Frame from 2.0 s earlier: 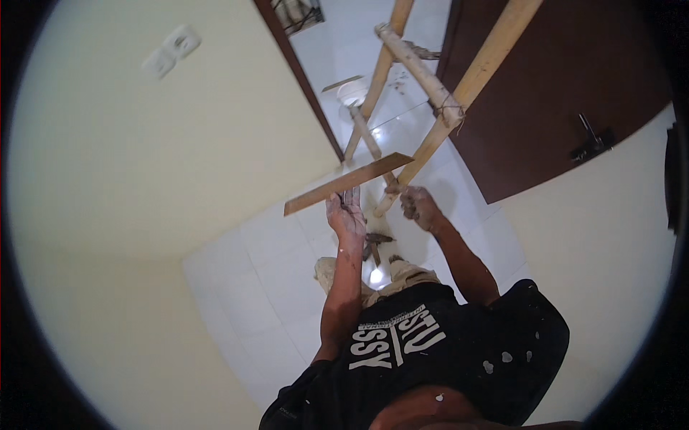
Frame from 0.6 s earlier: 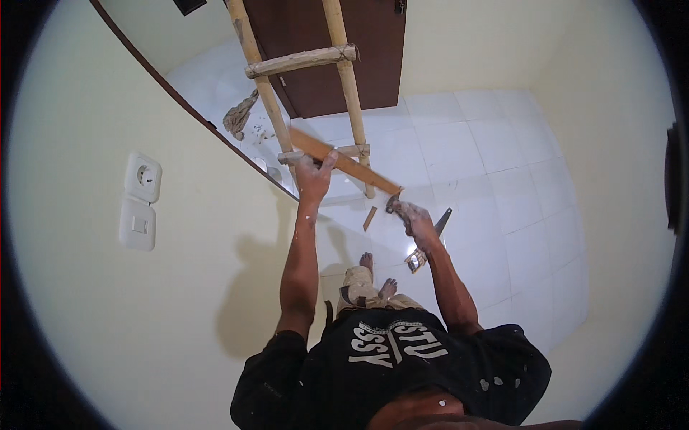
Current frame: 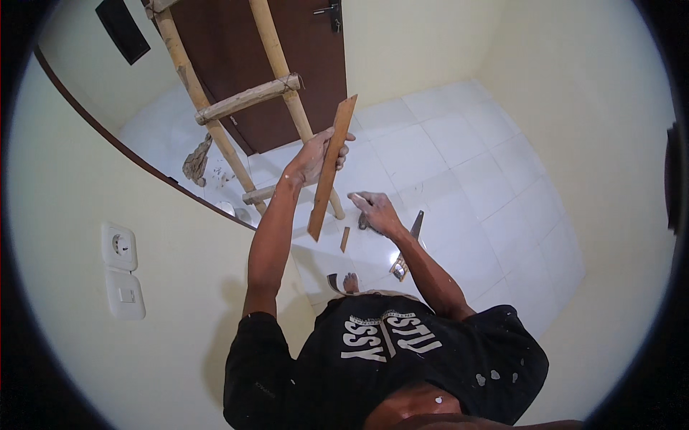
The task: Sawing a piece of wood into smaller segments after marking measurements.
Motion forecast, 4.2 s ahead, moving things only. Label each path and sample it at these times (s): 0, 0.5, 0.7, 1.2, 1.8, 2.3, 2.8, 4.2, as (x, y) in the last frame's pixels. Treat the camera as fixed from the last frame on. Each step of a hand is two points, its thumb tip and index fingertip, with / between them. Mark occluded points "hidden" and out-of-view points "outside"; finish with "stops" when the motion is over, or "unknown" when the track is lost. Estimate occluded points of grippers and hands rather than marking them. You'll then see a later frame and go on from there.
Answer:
long wooden strip: (333, 167) (344, 168) (345, 175) (365, 177) (351, 189) (332, 230) (337, 221) (341, 220)
hand saw with wooden handle: (410, 243) (410, 243) (410, 243) (410, 243) (410, 243) (410, 243) (410, 243) (373, 243)
bunch of black screws: hidden hidden hidden hidden hidden (371, 265) (360, 256) (357, 254)
left hand: (334, 129)/(350, 139) (358, 133)/(370, 146) (362, 143)/(372, 157) (387, 181)/(384, 169) (356, 181)/(356, 176) (314, 228)/(314, 225) (321, 223)/(321, 220) (356, 214)/(352, 215)
right hand: (355, 198)/(354, 199) (330, 181)/(338, 193) (330, 188)/(338, 200) (344, 205)/(347, 212) (381, 282)/(377, 286) (372, 267)/(371, 265) (359, 260)/(357, 254) (373, 265)/(379, 255)

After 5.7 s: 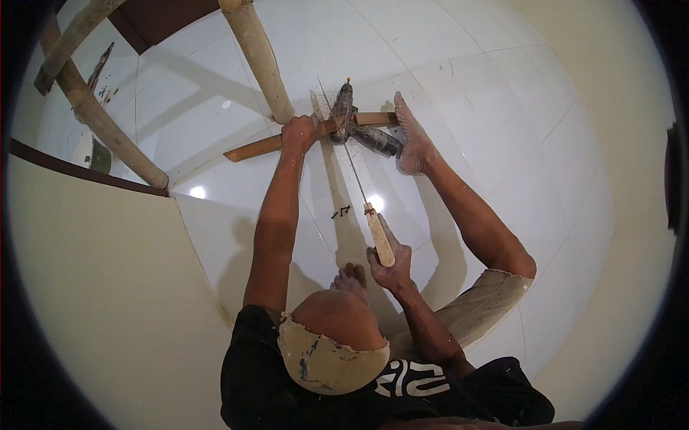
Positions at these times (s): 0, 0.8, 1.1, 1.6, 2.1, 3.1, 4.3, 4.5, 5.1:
hand saw with wooden handle: (361, 188) (349, 186) (353, 191) (358, 169) (350, 175) (360, 175) (369, 186) (339, 139) (365, 190)
left hand: (316, 117)/(308, 129) (319, 120)/(311, 128) (321, 117)/(315, 126) (322, 120)/(315, 129) (314, 120)/(310, 129) (310, 129)/(303, 137) (329, 121)/(321, 131) (315, 126)/(308, 133) (322, 119)/(317, 130)
right hand: (371, 250)/(381, 216) (369, 252)/(373, 224) (372, 251)/(377, 226) (364, 235)/(371, 203) (371, 240)/(372, 212) (367, 240)/(369, 216) (383, 251)/(386, 221) (361, 214)/(361, 189) (379, 251)/(382, 219)

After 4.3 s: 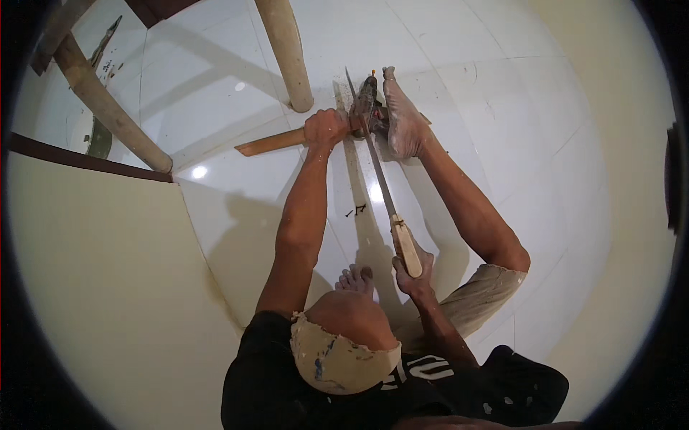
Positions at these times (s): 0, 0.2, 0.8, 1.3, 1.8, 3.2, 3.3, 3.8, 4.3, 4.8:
long wooden strip: (294, 138) (283, 144) (291, 138) (277, 148) (285, 143) (292, 135) (292, 135) (290, 137) (296, 140) (297, 138)
hand saw with wooden handle: (384, 188) (355, 137) (381, 192) (359, 157) (366, 157) (381, 175) (384, 177) (378, 164) (379, 180) (394, 200)
left hand: (342, 116)/(333, 125) (326, 120)/(318, 126) (335, 114)/(328, 124) (325, 117)/(316, 128) (332, 115)/(324, 125) (338, 110)/(327, 120) (339, 111)/(328, 122) (336, 111)/(326, 118) (338, 117)/(328, 128) (335, 110)/(323, 122)
right hand: (397, 255)/(401, 225) (375, 217)/(375, 191) (393, 254)/(397, 223) (379, 224)/(381, 195) (384, 228)/(387, 197) (397, 248)/(401, 218) (400, 250)/(402, 219) (393, 231)/(395, 210) (391, 251)/(400, 215) (407, 268)/(412, 235)

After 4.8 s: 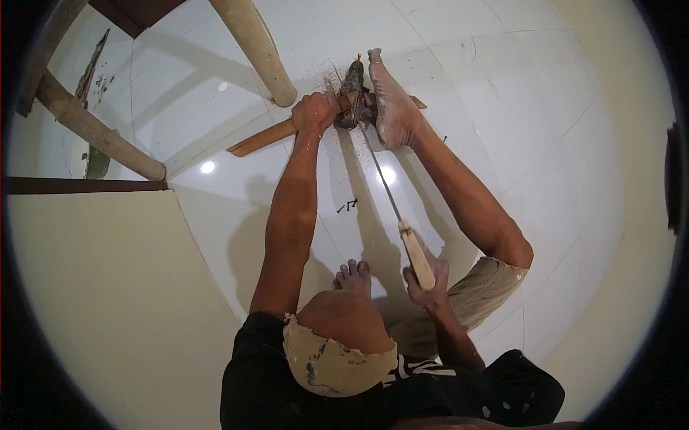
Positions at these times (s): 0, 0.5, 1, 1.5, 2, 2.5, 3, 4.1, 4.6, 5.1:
long wooden strip: (286, 128) (269, 139) (279, 132) (281, 131) (273, 128) (277, 134) (267, 134) (281, 138) stops
hand saw with wooden handle: (388, 191) (357, 156) (349, 127) (353, 115) (371, 185) (362, 133) (490, 80) (368, 151) (373, 174) (371, 181)
left hand: (324, 96)/(314, 109) (328, 94)/(319, 107) (322, 100)/(313, 111) (324, 98)/(315, 110) (320, 95)/(311, 107) (320, 98)/(311, 111) (299, 93)/(292, 115) (324, 105)/(316, 117) stops
right hand: (401, 264)/(406, 229) (394, 233)/(399, 198) (375, 212)/(375, 183) (370, 182)/(370, 162) (388, 252)/(392, 220) (388, 200)/(389, 198) (492, 145)/(501, 119) (391, 223)/(394, 196) (398, 240)/(401, 207) (391, 242)/(394, 208)

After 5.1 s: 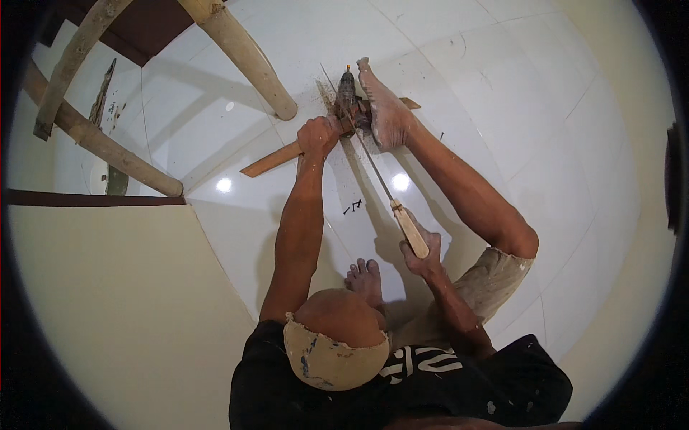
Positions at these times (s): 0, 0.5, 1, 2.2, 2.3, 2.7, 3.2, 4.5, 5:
long wooden strip: (294, 149) (299, 144) (293, 143) (288, 143) (286, 143) (291, 135) (269, 171) (291, 237) (282, 236)
hand saw with wooden handle: (380, 180) (363, 138) (368, 159) (369, 158) (374, 159) (390, 164) (477, 99) (465, 110) (465, 110)
left hand: (334, 116)/(326, 127) (339, 118)/(329, 126) (329, 111)/(322, 121) (320, 110)/(316, 124) (319, 112)/(316, 126) (307, 99)/(304, 116) (295, 123)/(295, 144) (299, 196)/(309, 214) (296, 226)/(300, 240)
right hand: (402, 237)/(404, 204) (382, 207)/(386, 174) (388, 220)/(388, 189) (391, 230)/(392, 208) (402, 228)/(401, 227) (433, 238)/(429, 229) (497, 145)/(496, 125) (334, 190)/(331, 205) (330, 196)/(328, 204)

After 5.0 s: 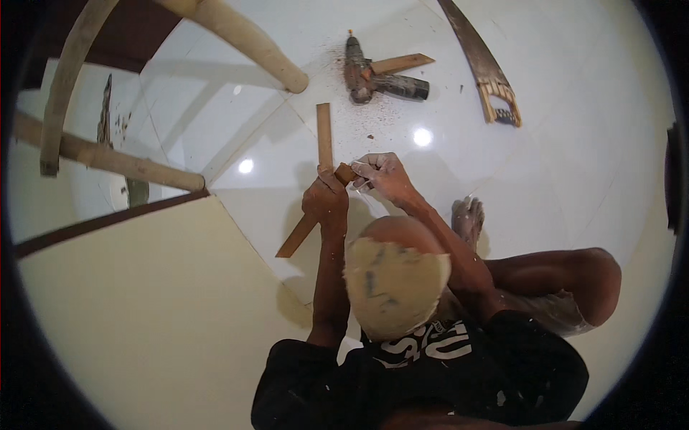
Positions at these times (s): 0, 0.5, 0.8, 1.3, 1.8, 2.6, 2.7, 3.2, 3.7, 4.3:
long wooden strip: (315, 210) (309, 238) (320, 238) (322, 233) stops
short wooden strip: (324, 137) (324, 137) (324, 137) (324, 137) (324, 137) (324, 137) (324, 137) (334, 128) (322, 140) (362, 163)
cordless drill: (370, 77) (370, 77) (370, 77) (370, 77) (370, 77) (370, 77) (370, 77) (376, 76) (407, 97) (376, 131)
bunch of black screws: (386, 170) (386, 170) (386, 170) (386, 170) (388, 165) (364, 192) (360, 191) hidden hidden hidden
single black screw: (461, 88) (461, 88) (466, 91) (405, 165) hidden hidden hidden hidden hidden hidden
left hand: (327, 198)/(332, 211) (389, 239)/(389, 235) (328, 203)/(325, 207) (380, 180)/(372, 172) (366, 177)/(364, 174) (347, 180)/(361, 177) (343, 181)/(356, 180) (333, 143)/(319, 149) (334, 154)/(326, 157) (351, 202)/(330, 190)
right hand: (359, 163)/(357, 172) (452, 103)/(454, 100) (465, 93)/(469, 89) (399, 164)/(398, 155) (394, 170)/(393, 163) (367, 195)/(366, 189) (366, 195)/(362, 186) (402, 101)/(400, 66) (396, 137)/(393, 114) (380, 168)/(355, 143)

